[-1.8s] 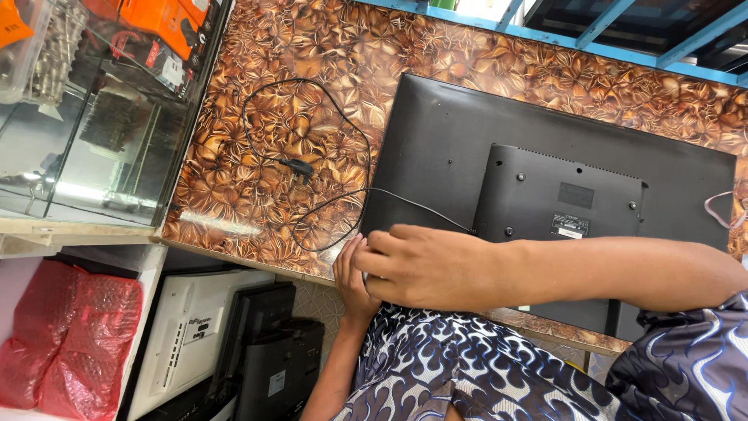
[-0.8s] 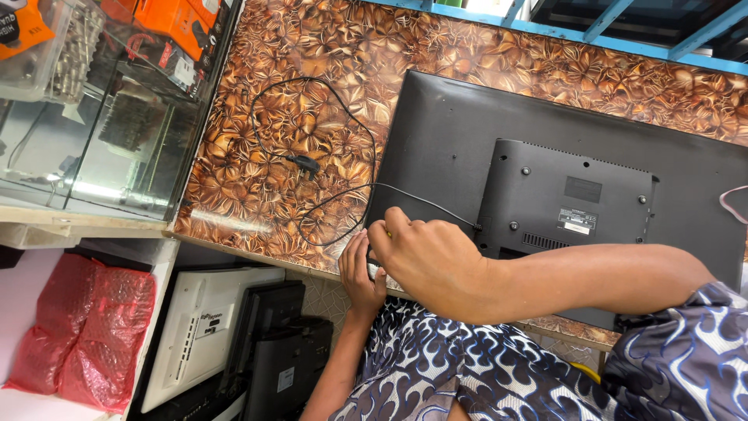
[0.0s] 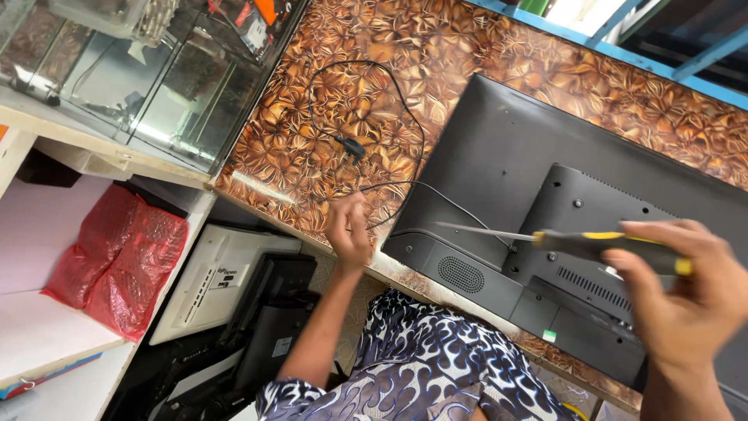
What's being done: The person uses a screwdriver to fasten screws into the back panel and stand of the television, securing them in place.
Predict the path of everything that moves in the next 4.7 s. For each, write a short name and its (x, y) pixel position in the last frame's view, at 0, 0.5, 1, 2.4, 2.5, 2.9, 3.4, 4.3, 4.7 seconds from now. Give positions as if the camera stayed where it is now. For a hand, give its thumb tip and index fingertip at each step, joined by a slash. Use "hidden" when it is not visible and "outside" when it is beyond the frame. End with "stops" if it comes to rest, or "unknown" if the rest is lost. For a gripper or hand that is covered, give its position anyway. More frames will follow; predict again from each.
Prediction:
black and yellow screwdriver: (573, 243) (646, 279) (630, 283) outside outside outside outside outside outside
left hand: (356, 208)/(362, 198) (280, 99)/(276, 73) (293, 76)/(291, 71) (554, 189)/(553, 191) (596, 226)/(600, 229) (634, 242)/(630, 243) (680, 246)/(688, 253) (733, 392)/(723, 386) (724, 392)/(722, 390)
right hand: (610, 248)/(638, 231) (726, 296)/(719, 284) (695, 298)/(701, 296) outside outside outside outside outside outside

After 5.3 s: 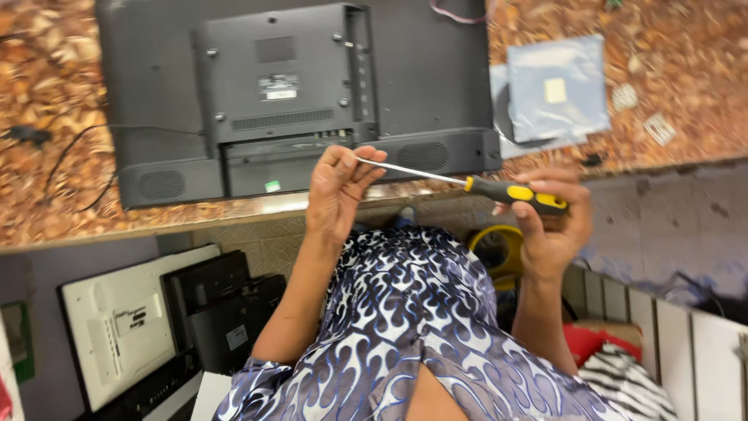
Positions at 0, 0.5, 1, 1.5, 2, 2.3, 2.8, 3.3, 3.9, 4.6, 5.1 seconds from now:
black and yellow screwdriver: (479, 186) (631, 173) (621, 141) (566, 119) (534, 123) (517, 134) (525, 131) (511, 144) (506, 137) (517, 139) (519, 127)
small dark screw: (355, 158) (479, 116) (516, 128) (490, 119) (482, 125) (479, 124) hidden hidden hidden hidden hidden
left hand: (351, 156)/(351, 156) (459, 173)/(457, 139) (454, 178)/(456, 129) (445, 161)/(454, 128) (443, 184)/(451, 133) (447, 149)/(453, 127) (442, 151)/(449, 127) (443, 152)/(450, 126) (444, 152)/(451, 127) (445, 157)/(455, 124) (456, 153)/(442, 115)
right hand: (518, 201)/(536, 182) (720, 193)/(730, 184) (655, 133)/(710, 116) (575, 116)/(610, 87) (528, 124)/(551, 91) (505, 150)/(524, 136) (510, 146)/(561, 136) (576, 170)/(488, 148) (559, 170)/(495, 138) (532, 159)/(528, 137) (523, 139)/(544, 80)

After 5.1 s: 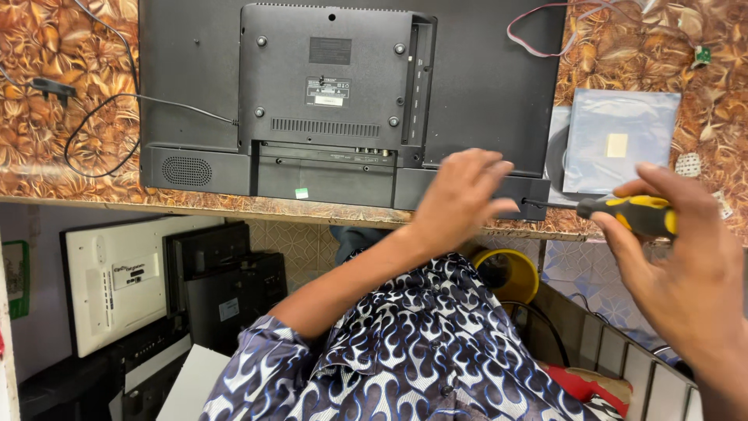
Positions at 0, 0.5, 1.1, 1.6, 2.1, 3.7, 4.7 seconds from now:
black and yellow screwdriver: (602, 210) (551, 221) (486, 234) (448, 244) (445, 189) (352, 81) (451, 6)
small dark screw: hidden hidden hidden hidden (302, 90) (221, 58) outside
left hand: (511, 205)/(505, 162) (323, 87)/(322, 78) (328, 79)/(324, 77) (294, 50)/(292, 55) (299, 81)/(307, 82) (236, 75)/(234, 71) (280, 61)/outside

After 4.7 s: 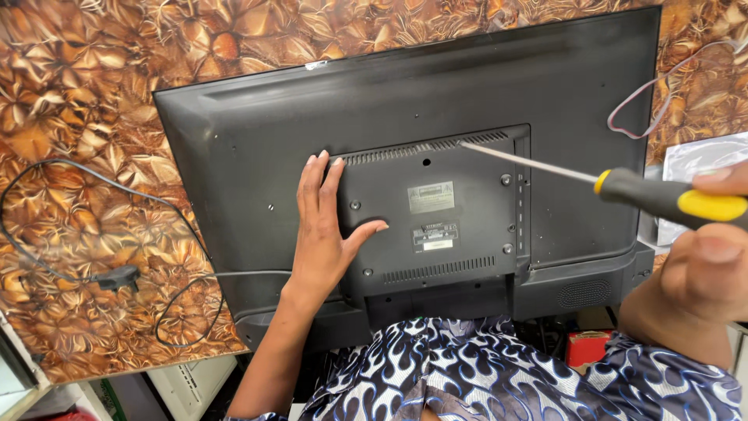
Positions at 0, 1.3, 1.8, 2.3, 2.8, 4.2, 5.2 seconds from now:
black and yellow screwdriver: (619, 186) (477, 182) (463, 202) (468, 192) (464, 220) (459, 205) (621, 282)
small dark screw: (460, 143) (419, 156) hidden hidden hidden hidden hidden
left hand: (384, 220)/(340, 162) (386, 221)/(341, 160) (382, 221)/(335, 162) (384, 219)/(338, 162) (382, 219)/(337, 161) (383, 217)/(338, 157) (428, 241)/(432, 228)
right hand: (727, 239)/(702, 192) (497, 220)/(487, 187) (507, 211)/(450, 195) (463, 181)/(520, 168) (497, 208)/(418, 190) (505, 195)/(440, 175) (666, 288)/(740, 255)

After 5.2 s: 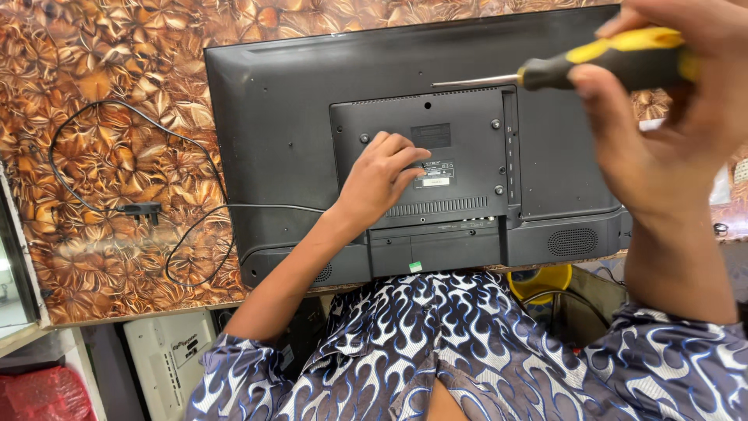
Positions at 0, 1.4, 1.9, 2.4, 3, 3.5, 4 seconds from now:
black and yellow screwdriver: (555, 74) (576, 206) (689, 177) (655, 130) (605, 129) (609, 116) (613, 103)
small dark screw: hidden (425, 177) (527, 135) (552, 121) (548, 125) hidden hidden
left hand: (421, 167)/(425, 156) (419, 174)/(425, 172) (432, 184)/(430, 158) (414, 184)/(419, 173) (414, 185)/(420, 174) (429, 196)/(432, 188) (489, 274)/(516, 217)
right hand: (584, 62)/(626, 20) (653, 223)/(676, 199) outside (700, 121)/(745, 89) (600, 124)/(641, 112) unknown

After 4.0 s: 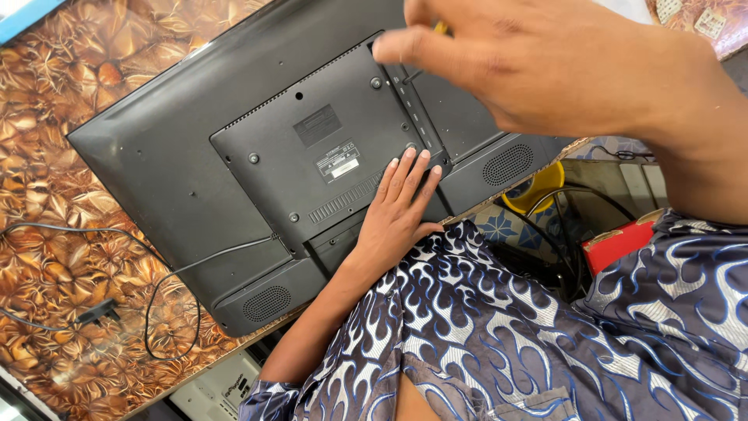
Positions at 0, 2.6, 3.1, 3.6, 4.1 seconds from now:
black and yellow screwdriver: (441, 28) (527, 102) (424, 164) (438, 167) (612, 126)
small dark screw: hidden hidden (261, 190) (271, 195) (454, 131)
left hand: (444, 231)/(441, 168) (202, 180)/(200, 180) (249, 192)/(258, 188) (270, 193)/(274, 191) (440, 235)/(437, 181)
right hand: (501, 53)/(400, 61) (638, 122)/(596, 79) (494, 171)/(521, 129) (506, 176)/(536, 140) (708, 110)/(708, 102)

